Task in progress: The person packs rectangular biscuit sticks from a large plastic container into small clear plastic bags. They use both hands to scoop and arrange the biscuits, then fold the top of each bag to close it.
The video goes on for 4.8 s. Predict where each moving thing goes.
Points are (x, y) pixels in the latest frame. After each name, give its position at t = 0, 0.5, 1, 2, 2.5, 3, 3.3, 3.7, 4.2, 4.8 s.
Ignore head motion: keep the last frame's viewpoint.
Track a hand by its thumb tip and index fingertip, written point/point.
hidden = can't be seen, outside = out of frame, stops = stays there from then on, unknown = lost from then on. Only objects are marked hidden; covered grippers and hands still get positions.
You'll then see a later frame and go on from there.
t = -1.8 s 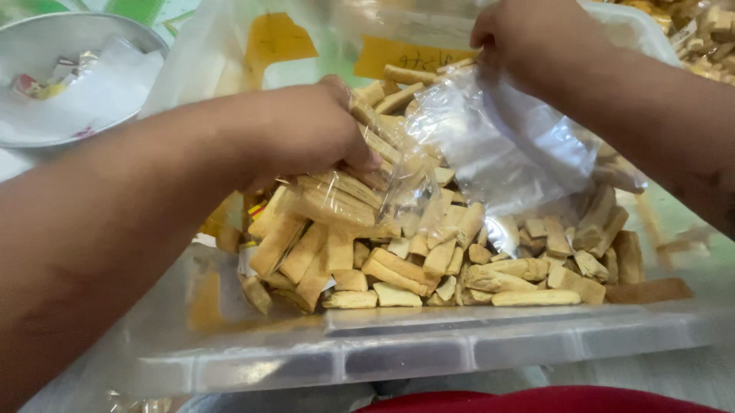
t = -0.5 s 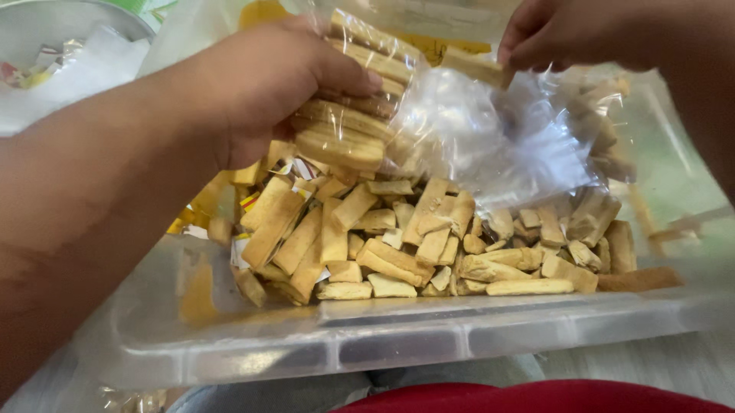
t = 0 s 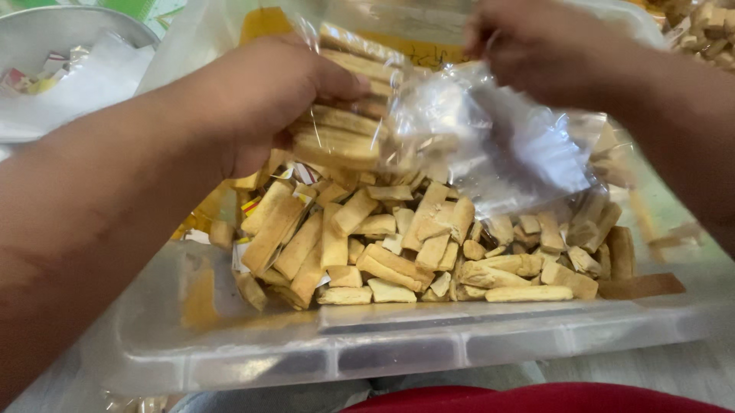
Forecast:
clear plastic bag of biscuit sticks: (354, 101) (350, 68) (361, 72) (361, 82) (362, 100) (365, 105) (365, 110) (365, 112) (365, 109) (381, 94)
thin biscuit stick: (481, 60) (489, 46) (438, 50) (416, 66) (404, 92) (406, 96) (406, 103) (406, 107) (406, 109) (401, 78)
left hand: (364, 77)/(372, 88) (341, 23)/(354, 41) (354, 34)/(367, 44) (380, 54)/(392, 55) (387, 85)/(397, 81) (393, 94)/(400, 89) (392, 101)/(404, 91) (393, 103)/(403, 95) (397, 102)/(409, 94) (361, 73)/(370, 72)
right hand: (484, 50)/(485, 63) (503, 59)/(510, 59) (483, 48)/(474, 62) (439, 71)/(429, 64) (427, 103)/(429, 96) (427, 103)/(430, 101) (423, 108)/(436, 113) (419, 113)/(425, 112) (426, 114)/(434, 117) (449, 96)/(458, 106)

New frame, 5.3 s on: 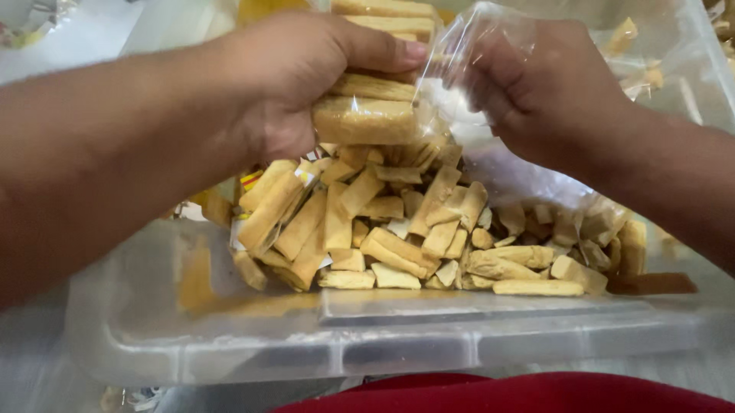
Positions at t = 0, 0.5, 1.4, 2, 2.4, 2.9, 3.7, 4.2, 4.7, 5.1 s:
clear plastic bag of biscuit sticks: (381, 76) (379, 76) (386, 60) (402, 47) (415, 51) (406, 33) (380, 46) (373, 59) (373, 87) (368, 81)
thin biscuit stick: hidden hidden (412, 32) (445, 13) (451, 25) (525, 8) hidden hidden (430, 60) (428, 43)
left hand: (420, 46)/(427, 57) (424, 49)/(431, 57) outside/(395, 18) outside/(420, 14) outside/(429, 20) outside outside/(395, 4) (393, 4)/(390, 12) (405, 48)/(412, 59) (404, 39)/(409, 52)
right hand: (465, 73)/(475, 75) (459, 77)/(472, 77) (462, 50)/(458, 59) (464, 30)/(460, 34) (477, 43)/(481, 56) (540, 21)/(538, 41) (507, 21)/(503, 27) (487, 25)/(500, 46) (444, 64)/(457, 89) (469, 55)/(492, 81)

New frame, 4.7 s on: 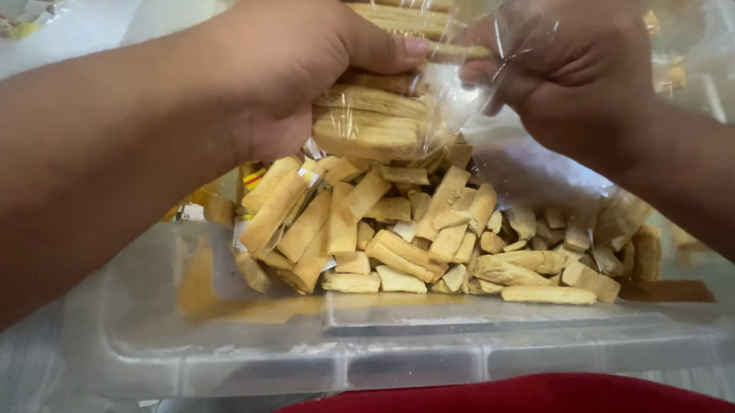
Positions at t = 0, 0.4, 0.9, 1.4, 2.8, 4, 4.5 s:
clear plastic bag of biscuit sticks: (388, 80) (384, 75) (384, 87) (381, 98) (407, 101) (366, 131) (343, 58)
thin biscuit stick: (450, 53) (447, 33) (440, 60) (427, 76) hidden hidden hidden
left hand: (425, 39)/(431, 51) (424, 29)/(428, 44) (427, 55)/(440, 68) (414, 70)/(420, 74) (448, 70)/(473, 42) (360, 128)/(346, 118) (350, 15)/(337, 30)
right hand: (464, 57)/(477, 84) (490, 47)/(514, 76) (454, 67)/(488, 84) (472, 77)/(471, 86) (450, 98)/(422, 13) (340, 74)/(324, 49) (404, 131)/(446, 116)

